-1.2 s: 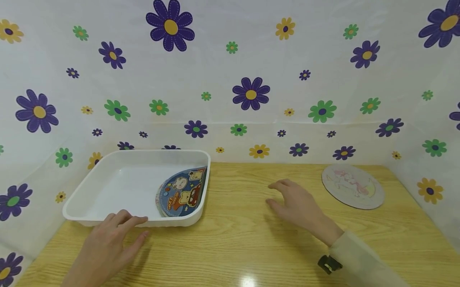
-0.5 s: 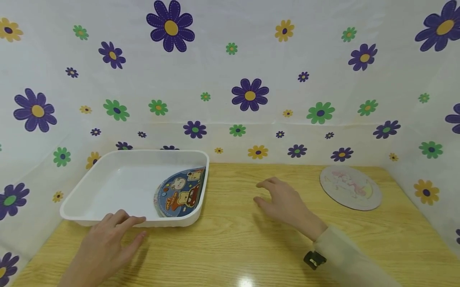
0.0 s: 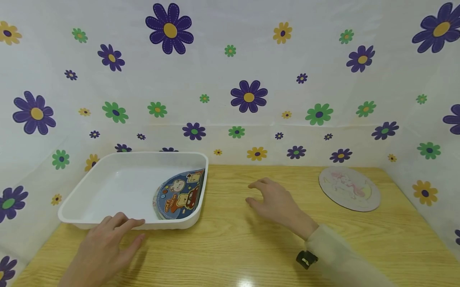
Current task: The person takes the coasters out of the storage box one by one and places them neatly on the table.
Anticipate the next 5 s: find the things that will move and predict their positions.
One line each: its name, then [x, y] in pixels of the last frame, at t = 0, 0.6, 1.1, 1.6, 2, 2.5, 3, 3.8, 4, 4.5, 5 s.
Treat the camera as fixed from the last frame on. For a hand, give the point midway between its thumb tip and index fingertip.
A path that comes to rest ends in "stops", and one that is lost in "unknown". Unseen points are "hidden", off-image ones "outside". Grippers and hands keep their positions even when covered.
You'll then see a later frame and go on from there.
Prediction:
right hand: [240, 190] [233, 189] [227, 189] [220, 188] [213, 186] [201, 182] [195, 179] [189, 180] [185, 179] [181, 177] [186, 176]

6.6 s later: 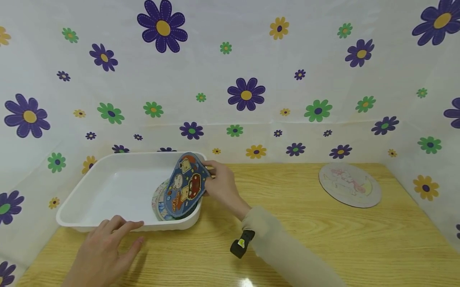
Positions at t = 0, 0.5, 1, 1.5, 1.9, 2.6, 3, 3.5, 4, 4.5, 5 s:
blue cartoon coaster: [186, 186] [190, 185] [193, 184] [199, 181] [205, 180] [210, 180] [213, 180] [219, 178] [229, 176] [236, 175] [245, 175]
right hand: [200, 169] [206, 171] [212, 172] [219, 170] [225, 170] [231, 171] [233, 172] [239, 172] [249, 171] [256, 171] [264, 173]

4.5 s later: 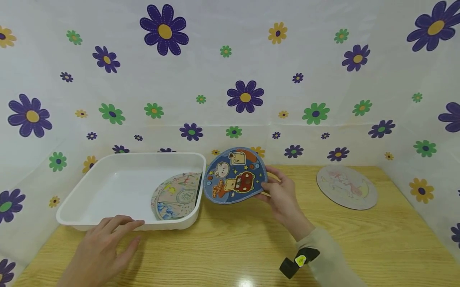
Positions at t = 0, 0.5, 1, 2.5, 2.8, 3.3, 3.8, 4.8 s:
blue cartoon coaster: [235, 176] [244, 176] [253, 178] [276, 184] [278, 184] [284, 185] [288, 186] [290, 187]
right hand: [255, 172] [263, 174] [272, 175] [291, 183] [293, 182] [298, 178] [302, 179] [304, 181]

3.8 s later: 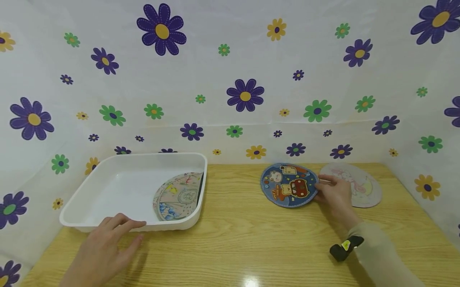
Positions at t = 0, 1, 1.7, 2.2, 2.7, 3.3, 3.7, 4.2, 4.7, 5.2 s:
right hand: [304, 177] [306, 180] [307, 181] [308, 181] [308, 181] [302, 182] [292, 185] [283, 190] [274, 193] [267, 196]

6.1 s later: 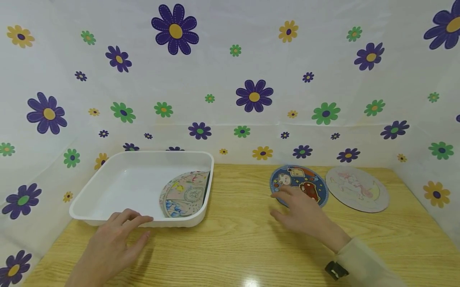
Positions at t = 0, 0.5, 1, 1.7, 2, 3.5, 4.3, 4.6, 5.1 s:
right hand: [262, 200] [259, 200] [254, 200] [246, 200] [241, 200] [220, 200] [210, 193] [205, 191] [200, 188]

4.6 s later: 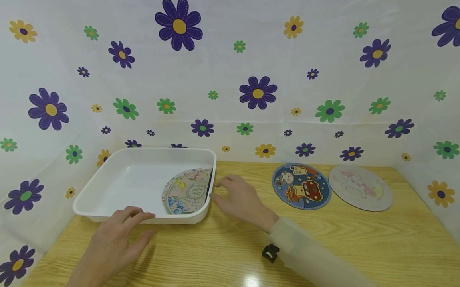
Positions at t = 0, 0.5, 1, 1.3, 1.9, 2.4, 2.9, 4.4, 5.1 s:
beige patterned coaster: [188, 191] [188, 191] [187, 191] [187, 192] [187, 191] [185, 189] [186, 189] [200, 181] [212, 177]
right hand: [208, 188] [203, 185] [200, 184] [201, 183] [199, 182] [194, 173] [192, 173] [216, 171] [228, 168]

